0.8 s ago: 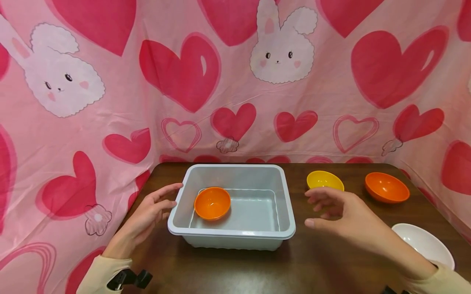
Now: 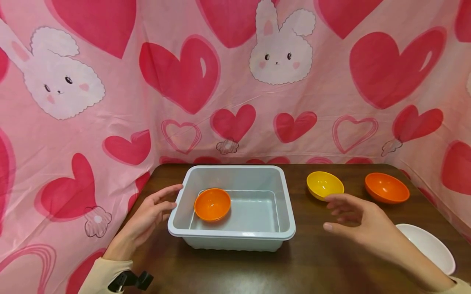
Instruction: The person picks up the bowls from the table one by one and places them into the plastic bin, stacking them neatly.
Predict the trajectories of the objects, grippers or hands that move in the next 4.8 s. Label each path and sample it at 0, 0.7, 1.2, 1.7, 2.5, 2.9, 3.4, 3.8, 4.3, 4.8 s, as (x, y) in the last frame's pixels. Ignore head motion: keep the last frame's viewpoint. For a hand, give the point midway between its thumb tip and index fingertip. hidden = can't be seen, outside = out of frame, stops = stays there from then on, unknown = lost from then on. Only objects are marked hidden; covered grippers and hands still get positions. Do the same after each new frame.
white bowl: (426, 248) (426, 248) (426, 248) (426, 248) (426, 248) (426, 248) (422, 249) (420, 249) (418, 248) (415, 245)
right hand: (327, 214) (361, 215) (384, 217) (399, 221) (420, 228) (427, 243) (426, 248) unknown

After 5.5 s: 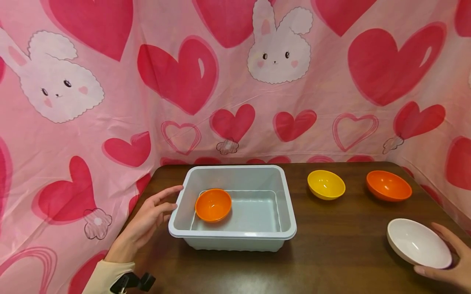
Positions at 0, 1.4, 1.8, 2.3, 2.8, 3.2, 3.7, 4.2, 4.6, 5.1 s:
white bowl: (419, 244) (410, 235) (405, 233) (400, 228) (397, 227) (392, 224) (380, 218) (370, 212) (363, 208) (355, 203)
right hand: (430, 243) (422, 232) (415, 228) (410, 223) (407, 223) (402, 220) (391, 215) (379, 210) (373, 205) (364, 200)

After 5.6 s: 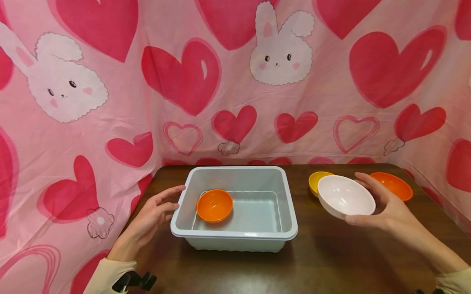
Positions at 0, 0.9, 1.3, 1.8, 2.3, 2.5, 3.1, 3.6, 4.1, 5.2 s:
white bowl: (346, 198) (321, 190) (308, 187) (297, 184) (282, 178) (279, 175) (268, 171) (251, 166) (241, 164) (218, 163)
right hand: (355, 195) (329, 187) (314, 183) (303, 179) (286, 175) (283, 172) (272, 168) (255, 162) (243, 161) (221, 158)

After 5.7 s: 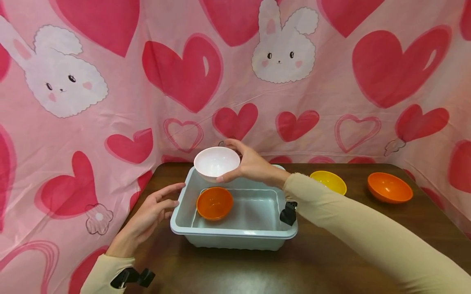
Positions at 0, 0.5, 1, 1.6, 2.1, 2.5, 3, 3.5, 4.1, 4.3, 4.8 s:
white bowl: (216, 163) (215, 169) (214, 175) (213, 179) (213, 185) (212, 189) (212, 194) (212, 196) stops
right hand: (219, 159) (217, 164) (216, 170) (214, 175) (214, 181) (214, 185) (214, 191) (215, 194) (215, 196) stops

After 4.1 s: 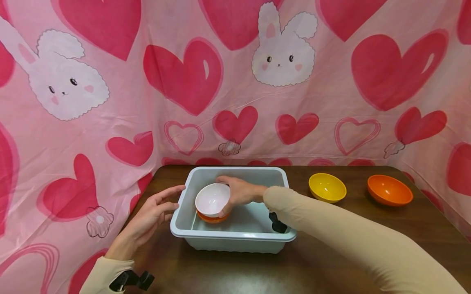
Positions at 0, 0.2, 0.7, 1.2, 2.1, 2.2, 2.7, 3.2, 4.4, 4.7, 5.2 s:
right hand: (215, 198) (215, 200) (215, 201) (214, 203) (215, 209) (214, 209) (213, 206) (210, 201) (219, 197) (231, 197) (255, 197)

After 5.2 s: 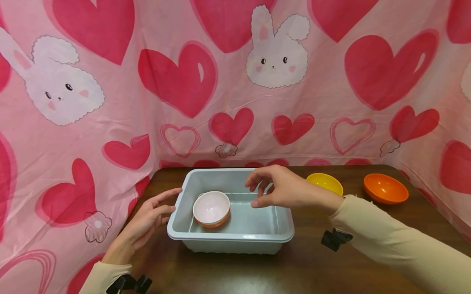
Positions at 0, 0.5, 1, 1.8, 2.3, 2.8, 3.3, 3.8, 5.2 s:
right hand: (250, 198) (273, 199) (294, 203) (322, 198) (332, 192) (333, 188) (332, 186) (331, 186) (327, 186)

